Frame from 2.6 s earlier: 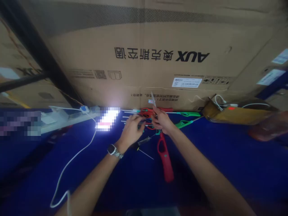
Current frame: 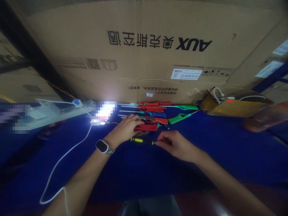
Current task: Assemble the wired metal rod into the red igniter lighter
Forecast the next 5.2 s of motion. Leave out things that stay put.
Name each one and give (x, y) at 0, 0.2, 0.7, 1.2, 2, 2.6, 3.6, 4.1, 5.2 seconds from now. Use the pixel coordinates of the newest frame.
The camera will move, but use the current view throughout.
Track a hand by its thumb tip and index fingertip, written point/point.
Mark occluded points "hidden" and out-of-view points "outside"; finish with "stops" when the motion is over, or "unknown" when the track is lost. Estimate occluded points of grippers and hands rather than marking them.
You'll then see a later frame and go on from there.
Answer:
red igniter lighter body: (144, 128) (145, 128) (150, 128) (149, 126) (146, 126) stops
red lighter cover shell: (146, 128) (147, 128) (152, 128) (150, 126) (147, 126) stops
black and yellow screwdriver: (145, 142) (154, 122) (161, 107) (165, 104) (167, 108) (163, 109) (155, 109) (158, 107) (158, 110)
left hand: (140, 131)/(145, 125) (144, 129)/(148, 122) (157, 117)/(156, 114) (157, 126)/(158, 118) (151, 129)/(153, 125) (152, 131)/(154, 126) stops
right hand: (154, 144)/(159, 147) (160, 131)/(163, 136) (153, 120)/(157, 119) (159, 108)/(161, 107) (161, 112)/(162, 110) (157, 114)/(158, 112) (151, 116)/(152, 114) (150, 111)/(156, 111) (151, 118)/(157, 120)

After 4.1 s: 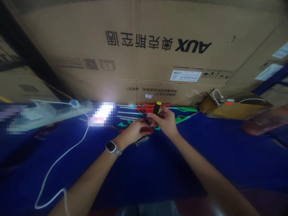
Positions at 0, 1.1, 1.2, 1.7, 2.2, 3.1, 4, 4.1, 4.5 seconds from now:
black and yellow screwdriver: (157, 110) (156, 112) (157, 112) (157, 112) (155, 110) (159, 109) (162, 110) (165, 111) (162, 111)
left hand: (151, 133)/(154, 129) (151, 133)/(154, 130) (151, 133)/(153, 129) (152, 133)/(154, 130) (152, 133)/(154, 130) (150, 133)/(153, 129) (151, 129)/(151, 130) (150, 129)/(151, 130) (149, 126)/(150, 127)
right hand: (148, 113)/(155, 113) (149, 121)/(155, 122) (150, 121)/(155, 123) (149, 121)/(155, 124) (149, 120)/(154, 122) (152, 119)/(153, 123) (154, 119)/(156, 122) (155, 119)/(156, 120) (154, 121)/(155, 123)

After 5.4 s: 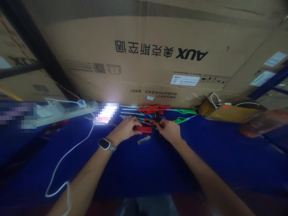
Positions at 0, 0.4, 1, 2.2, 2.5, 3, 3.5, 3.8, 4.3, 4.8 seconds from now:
red igniter lighter body: (143, 129) (140, 128) (133, 123) (145, 118) (148, 121) (152, 122) (150, 122) (149, 122) (148, 122) (149, 129)
red lighter cover shell: (144, 129) (141, 129) (138, 124) (145, 121) (147, 128) (147, 129) (145, 159) (146, 174) stops
wired metal rod: (111, 124) (111, 124) (91, 125) (124, 96) (127, 100) (130, 105) (125, 106) (122, 105) (120, 104) (122, 107)
black and yellow screwdriver: (158, 119) hidden hidden (153, 114) (153, 114) (153, 114) (153, 114) (153, 114) (153, 116) (150, 115)
left hand: (141, 133)/(142, 128) (140, 132)/(141, 128) (124, 105)/(121, 113) (145, 115)/(144, 115) (144, 115)/(144, 114) (137, 114)/(141, 117) (125, 104)/(126, 105) (126, 105)/(126, 105) (126, 99)/(127, 101) (132, 102)/(131, 106)
right hand: (157, 123)/(160, 127) (143, 131)/(144, 126) (141, 130)/(142, 124) (147, 124)/(144, 124) (149, 122)/(145, 127) (153, 118)/(155, 127) (152, 118)/(152, 131) (153, 120)/(154, 129) (152, 117)/(153, 119) (144, 115)/(144, 113)

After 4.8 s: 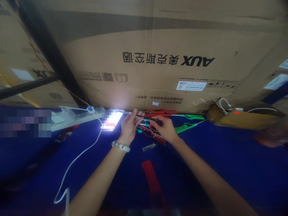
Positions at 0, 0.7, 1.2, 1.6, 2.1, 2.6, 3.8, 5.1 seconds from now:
red igniter lighter body: (155, 136) (155, 136) (155, 136) (155, 136) (152, 135) (151, 130) (152, 121) (157, 117)
wired metal rod: (128, 113) (130, 113) (130, 112) (133, 116) (130, 112) (125, 112) (122, 113) (133, 114)
black and yellow screwdriver: (156, 122) (157, 122) (157, 123) (156, 124) (159, 133) hidden (150, 141) (150, 141)
left hand: (138, 109)/(137, 112) (143, 113)/(147, 118) (144, 112)/(147, 124) (148, 116)/(152, 120) (145, 114)/(149, 120) (134, 107)/(142, 112) (134, 108)/(142, 114) (144, 113)/(151, 117)
right hand: (150, 121)/(150, 119) (153, 122)/(150, 118) (154, 121)/(152, 121) (152, 122)/(150, 121) (154, 139)/(152, 130) (151, 135)/(151, 132) (151, 122)/(151, 120) (150, 119)/(148, 120)

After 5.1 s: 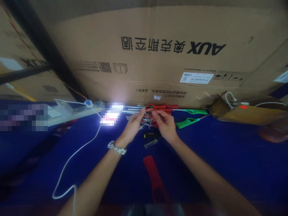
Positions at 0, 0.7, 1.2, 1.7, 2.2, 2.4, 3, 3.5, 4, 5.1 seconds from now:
wired metal rod: (134, 109) (134, 113) (135, 112) (136, 108) (137, 108) (138, 109) (140, 109) (143, 108) (138, 111) (135, 109)
left hand: (145, 108)/(152, 112) (142, 106)/(142, 123) (142, 107)/(141, 123) (146, 109)/(145, 116) (149, 111)/(147, 118) (151, 112)/(149, 118) (150, 111)/(150, 118) (152, 114)/(147, 121) (149, 111)/(145, 119) (145, 110)/(142, 118)
right hand: (151, 113)/(149, 114) (150, 114)/(149, 121) (148, 120)/(146, 118) (152, 119)/(149, 115) (151, 120)/(149, 117) (150, 120)/(149, 117) (151, 122)/(149, 116) (150, 124)/(150, 117) (148, 126)/(153, 121) (147, 122)/(147, 123)

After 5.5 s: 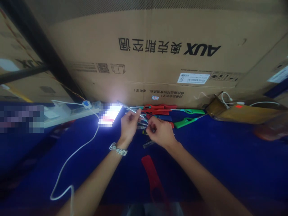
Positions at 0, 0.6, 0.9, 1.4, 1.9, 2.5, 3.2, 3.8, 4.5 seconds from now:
left hand: (142, 109)/(139, 118) (148, 112)/(142, 119) (148, 112)/(144, 117) (147, 111)/(143, 116) (144, 109)/(143, 114) (146, 110)/(143, 116) (147, 111)/(142, 119) (145, 109)/(141, 118) (144, 109)/(142, 114)
right hand: (149, 127)/(149, 126) (149, 123)/(147, 123) (149, 123)/(149, 124) (151, 125)/(151, 126) (148, 120)/(152, 109) (152, 120)/(149, 123) (152, 122)/(148, 122) (151, 121)/(147, 122) (152, 122)/(149, 123)

